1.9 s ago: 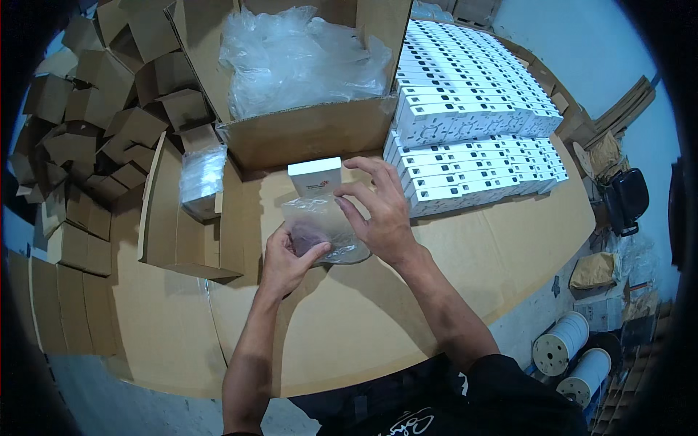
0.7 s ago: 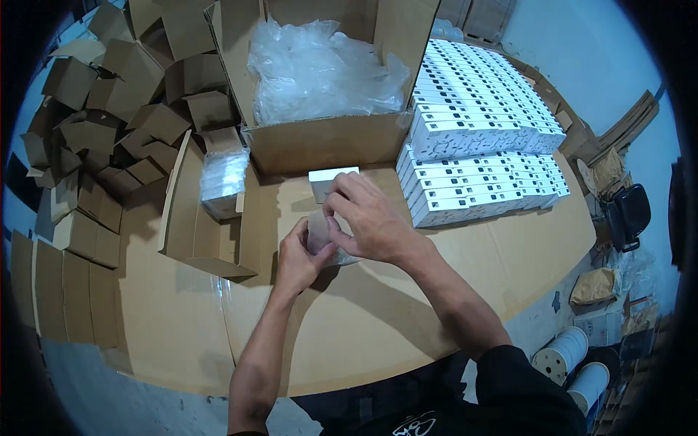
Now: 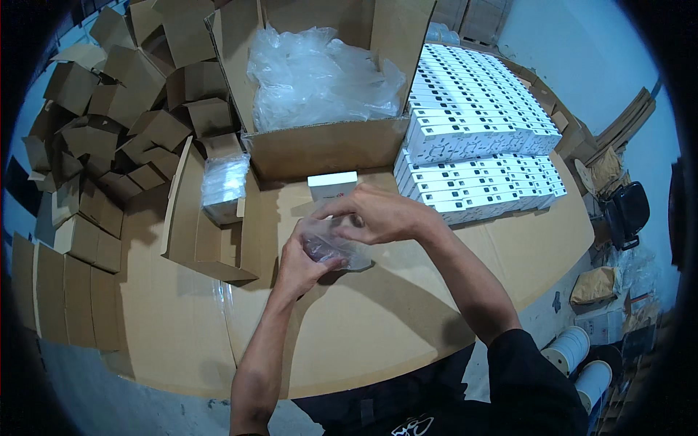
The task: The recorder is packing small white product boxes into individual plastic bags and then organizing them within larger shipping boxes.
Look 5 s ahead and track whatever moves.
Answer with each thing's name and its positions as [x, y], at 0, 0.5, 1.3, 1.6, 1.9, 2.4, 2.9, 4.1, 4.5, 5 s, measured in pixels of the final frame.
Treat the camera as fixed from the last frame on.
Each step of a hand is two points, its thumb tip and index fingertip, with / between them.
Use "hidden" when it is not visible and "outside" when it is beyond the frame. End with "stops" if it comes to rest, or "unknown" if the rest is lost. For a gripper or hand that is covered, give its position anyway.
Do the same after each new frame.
small white product box: [333, 186] [333, 186] [333, 186] [334, 187] [342, 177] [346, 159] [344, 182] [331, 213] stops
clear plastic bag: [334, 243] [333, 229] [327, 225] [325, 225] [326, 229] [329, 232] [329, 230] [327, 215] [329, 220] [330, 213]
left hand: [347, 261]/[323, 224] [344, 254]/[320, 222] [337, 251]/[320, 229] [335, 250]/[320, 228] [334, 255]/[321, 230] [336, 259]/[324, 232] [336, 254]/[322, 232] [316, 208]/[314, 203] [296, 198]/[308, 190] [300, 197]/[306, 183]
right hand: [340, 237]/[316, 222] [335, 215]/[327, 192] [369, 182]/[364, 161] [353, 198]/[350, 172] [357, 188]/[360, 166] [364, 177]/[376, 165] [366, 182]/[373, 173] [342, 202]/[339, 196] [351, 191]/[340, 190] [353, 193]/[341, 187]

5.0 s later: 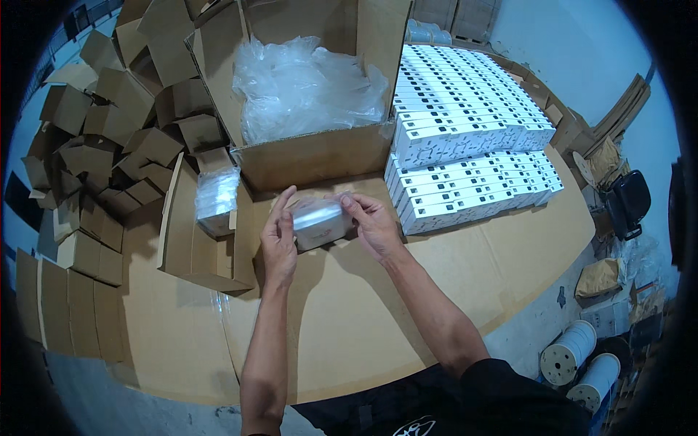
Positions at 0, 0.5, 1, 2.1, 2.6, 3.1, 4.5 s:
small white product box: [321, 223] [322, 230] [324, 231] [320, 231] [319, 233] [205, 221] [217, 224]
clear plastic bag: [321, 221] [322, 227] [323, 226] [320, 230] [318, 232] [204, 220] [216, 224]
left hand: [289, 208]/[296, 193] [308, 220]/[307, 213] [302, 216]/[292, 219] [306, 229]/[302, 213] [316, 236]/[309, 218] [305, 267]/[295, 254] [308, 268]/[297, 252]
right hand: [342, 201]/[331, 195] [333, 220]/[330, 216] [336, 209]/[342, 202] [332, 230]/[329, 214] [338, 227]/[334, 218] [232, 222]/[224, 203] [231, 218]/[225, 209]

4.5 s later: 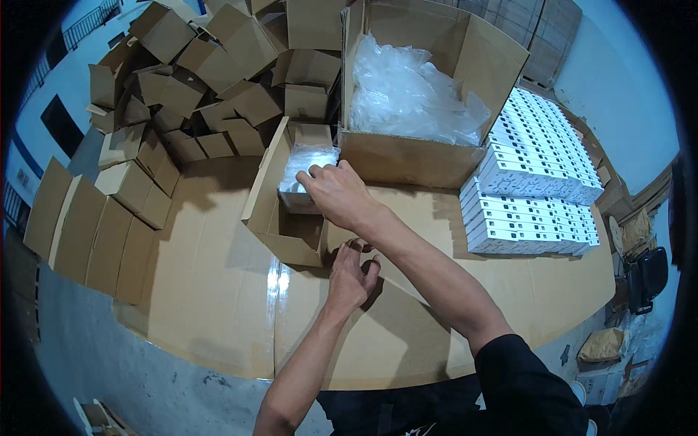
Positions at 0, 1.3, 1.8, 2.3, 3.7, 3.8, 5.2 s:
small white product box: hidden hidden hidden [589, 246] [561, 268] [554, 268] [400, 191]
left hand: [373, 261]/[367, 244] [380, 249]/[377, 224] [379, 214]/[374, 192] [373, 211]/[368, 191] [378, 221]/[380, 210] [383, 224]/[386, 213] [378, 205]/[372, 185]
right hand: [313, 194]/[309, 183] [380, 240]/[380, 203] [504, 249]/[515, 225] [580, 250]/[589, 235] [559, 279]/[564, 267] [552, 279]/[557, 266] [413, 209]/[419, 202]

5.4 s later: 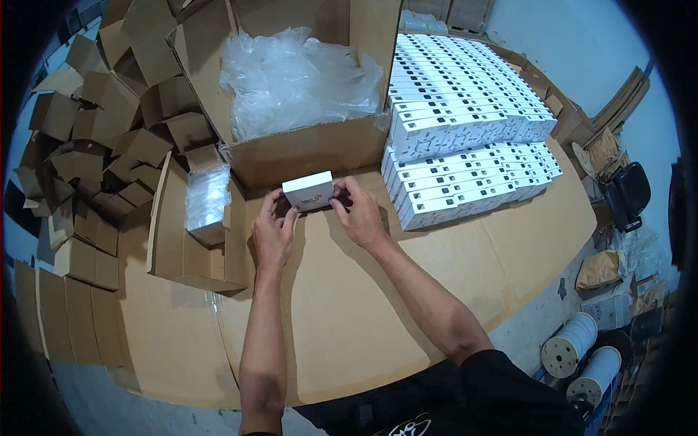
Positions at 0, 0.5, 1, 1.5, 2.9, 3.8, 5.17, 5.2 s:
clear plastic bag: hidden hidden hidden hidden [315, 14] [306, 213] [327, 236] [327, 236]
left hand: [294, 209]/[285, 191] [287, 203]/[275, 188] [299, 92]/[294, 85] [329, 51]/[323, 38] [302, 5]/[298, 5] [286, 217]/[281, 219] [291, 236]/[290, 240] [290, 236]/[288, 241]
right hand: [334, 201]/[339, 190] [345, 208]/[347, 188] [349, 219]/[352, 196] [346, 219]/[349, 200] [342, 216]/[344, 201] [339, 242]/[340, 215] [352, 212]/[347, 210] [358, 209]/[350, 206]

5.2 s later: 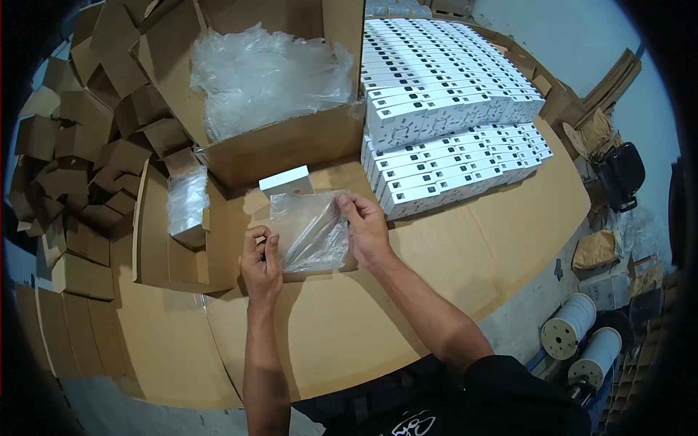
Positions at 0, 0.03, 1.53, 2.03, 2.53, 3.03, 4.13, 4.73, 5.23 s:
clear plastic bag: [309, 231] [308, 231] [270, 223] [283, 227] [308, 245] [305, 244] [311, 243] [305, 242] [302, 243]
left hand: [272, 233]/[271, 238] [271, 234]/[270, 238] [235, 229]/[249, 224] [247, 230]/[262, 225] [273, 225]/[281, 225] [269, 225]/[266, 227] [314, 251]/[303, 236] [312, 244]/[298, 227] [323, 260]/[303, 228]
right hand: [332, 205]/[328, 203] [337, 201]/[330, 199] [327, 234]/[330, 234] [324, 227]/[324, 218] [322, 219]/[320, 223] [325, 218]/[325, 223] [316, 214]/[314, 199] [315, 234]/[312, 223] [304, 237]/[294, 226]

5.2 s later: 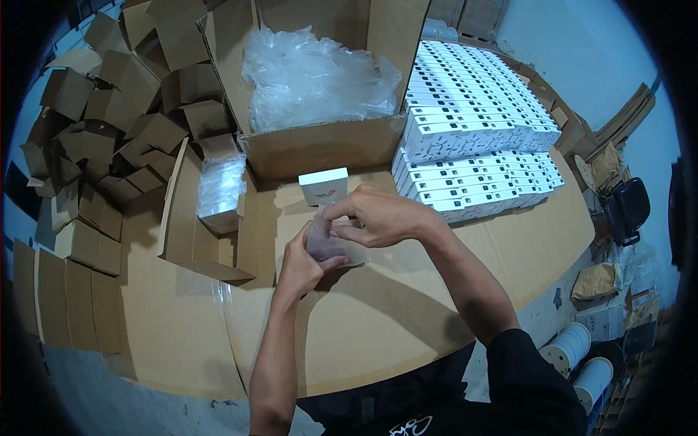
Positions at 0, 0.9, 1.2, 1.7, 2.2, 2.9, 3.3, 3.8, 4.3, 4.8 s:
small white product box: [324, 186] [324, 186] [326, 186] [338, 155] [333, 172] [331, 202] [328, 216] [330, 213] [333, 221] [332, 215]
clear plastic bag: [333, 240] [324, 223] [324, 227] [324, 233] [322, 233] [327, 231] [328, 229] [328, 214] [330, 214] [327, 208]
left hand: [349, 259]/[332, 226] [335, 251]/[319, 229] [333, 255]/[317, 229] [333, 261]/[318, 234] [332, 258]/[317, 232] [335, 255]/[318, 226] [320, 222]/[317, 217] [311, 203]/[313, 202] [290, 195]/[305, 189] [324, 207]/[312, 187]
right hand: [339, 233]/[329, 222] [358, 184]/[350, 161] [344, 191]/[340, 172] [361, 171]/[371, 162] [360, 180]/[368, 173] [354, 188]/[359, 180] [346, 190]/[347, 184] [341, 192]/[334, 194] [355, 183]/[339, 181] [346, 198]/[337, 182]

